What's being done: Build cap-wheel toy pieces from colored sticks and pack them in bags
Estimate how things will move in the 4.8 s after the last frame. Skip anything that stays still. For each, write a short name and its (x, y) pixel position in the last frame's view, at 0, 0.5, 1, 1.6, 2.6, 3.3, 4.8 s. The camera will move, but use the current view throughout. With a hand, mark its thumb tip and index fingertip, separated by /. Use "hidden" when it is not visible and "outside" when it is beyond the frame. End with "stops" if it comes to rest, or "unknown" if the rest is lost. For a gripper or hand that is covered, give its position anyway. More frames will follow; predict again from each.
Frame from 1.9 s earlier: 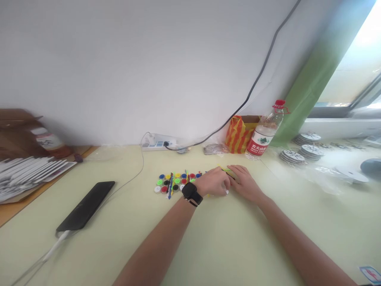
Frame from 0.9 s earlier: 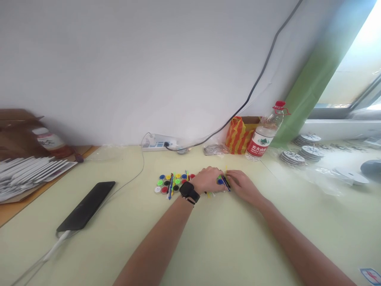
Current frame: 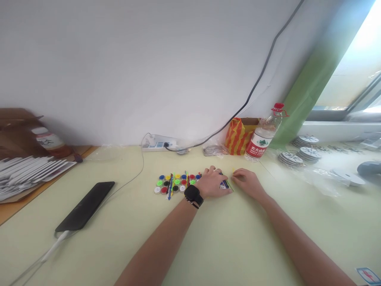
left hand: (234, 194)/(229, 182) (202, 159)/(202, 154) (164, 178)/(166, 169) (165, 179)/(168, 170) (166, 180)/(169, 172) (166, 180)/(170, 173) (148, 170)/(148, 184)
right hand: (234, 178)/(232, 180) (227, 180)/(225, 181) (226, 175)/(225, 180) (226, 178)/(224, 178) (216, 195)/(210, 193) (213, 196)/(207, 193) (230, 171)/(237, 183)

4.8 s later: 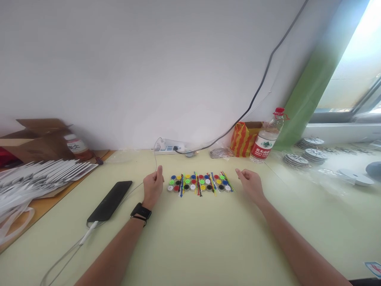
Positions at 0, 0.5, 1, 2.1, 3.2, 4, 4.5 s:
black plastic cap wheel: (221, 188) (221, 188) (222, 186) (201, 213) (205, 210) stops
black plastic stick: (228, 181) (228, 181) (228, 181) (228, 181) (228, 181) (226, 180) (231, 174)
left hand: (162, 169)/(162, 182) (162, 171)/(164, 167) (185, 183)/(188, 179) (202, 222)/(201, 213) (207, 217)/(207, 211) stops
right hand: (236, 170)/(243, 181) (227, 182)/(224, 183) (224, 186)/(223, 188) (230, 183)/(231, 185) (230, 185)/(230, 185) (230, 182)/(227, 182) (232, 174)/(231, 176)

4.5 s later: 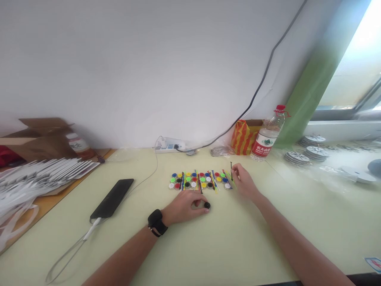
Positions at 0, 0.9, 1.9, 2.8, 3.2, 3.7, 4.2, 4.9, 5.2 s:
black plastic stick: (232, 171) (206, 195) (203, 202) (203, 202) (206, 202) hidden hidden hidden (205, 202)
left hand: (209, 211)/(207, 207) (206, 198)/(209, 196) (208, 207)/(210, 203) (208, 209)/(209, 205) (210, 212)/(209, 204) (198, 191)/(199, 189) (196, 188)/(198, 190) (198, 191)/(199, 193) (199, 193)/(201, 194)
right hand: (232, 172)/(232, 173) (207, 200)/(204, 200) (210, 199)/(212, 198) (209, 200)/(209, 199) (211, 198)/(209, 196) (220, 186)/(232, 203) (215, 193)/(219, 198) (216, 196)/(219, 201) (215, 199)/(218, 204)

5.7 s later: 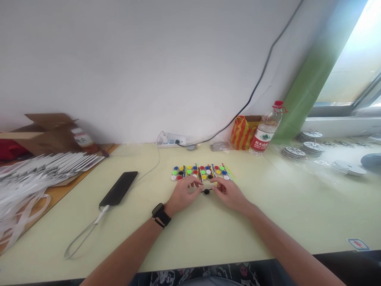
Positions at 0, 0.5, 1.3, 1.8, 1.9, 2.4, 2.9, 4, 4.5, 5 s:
black plastic cap wheel: (207, 191) (208, 190) (204, 183) (204, 184) stops
right hand: (214, 188)/(211, 186) (212, 187)/(212, 192) (213, 187)/(207, 173) (211, 184)/(218, 191) (210, 187)/(212, 185) (211, 189)/(210, 183) (208, 191)/(208, 181) (210, 191)/(208, 183) (209, 188)/(206, 181) (211, 191)/(209, 171)

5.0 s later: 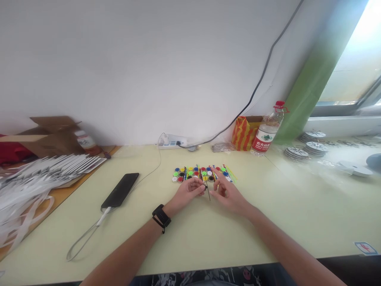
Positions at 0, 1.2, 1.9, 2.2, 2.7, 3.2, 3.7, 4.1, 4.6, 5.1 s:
right hand: (213, 193)/(210, 172) (211, 194)/(207, 183) (212, 190)/(210, 186) (211, 194)/(207, 182) (214, 186)/(220, 199) (214, 183)/(213, 191) (213, 185)/(211, 175) (211, 192)/(207, 180) (209, 192)/(214, 199) (211, 190)/(210, 173)

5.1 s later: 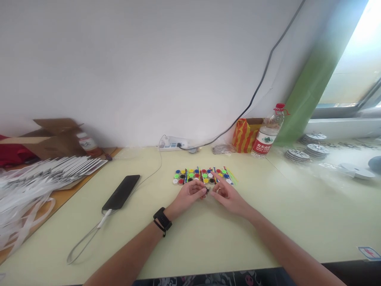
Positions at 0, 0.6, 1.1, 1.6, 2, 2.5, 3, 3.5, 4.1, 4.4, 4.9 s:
right hand: (212, 193)/(210, 175) (211, 196)/(212, 172) (217, 186)/(222, 195) (211, 193)/(212, 199) (211, 193)/(217, 205) (211, 193)/(216, 204) (211, 197)/(207, 188) (212, 197)/(209, 188) (211, 196)/(213, 199) (213, 192)/(214, 174) (213, 187)/(217, 193)

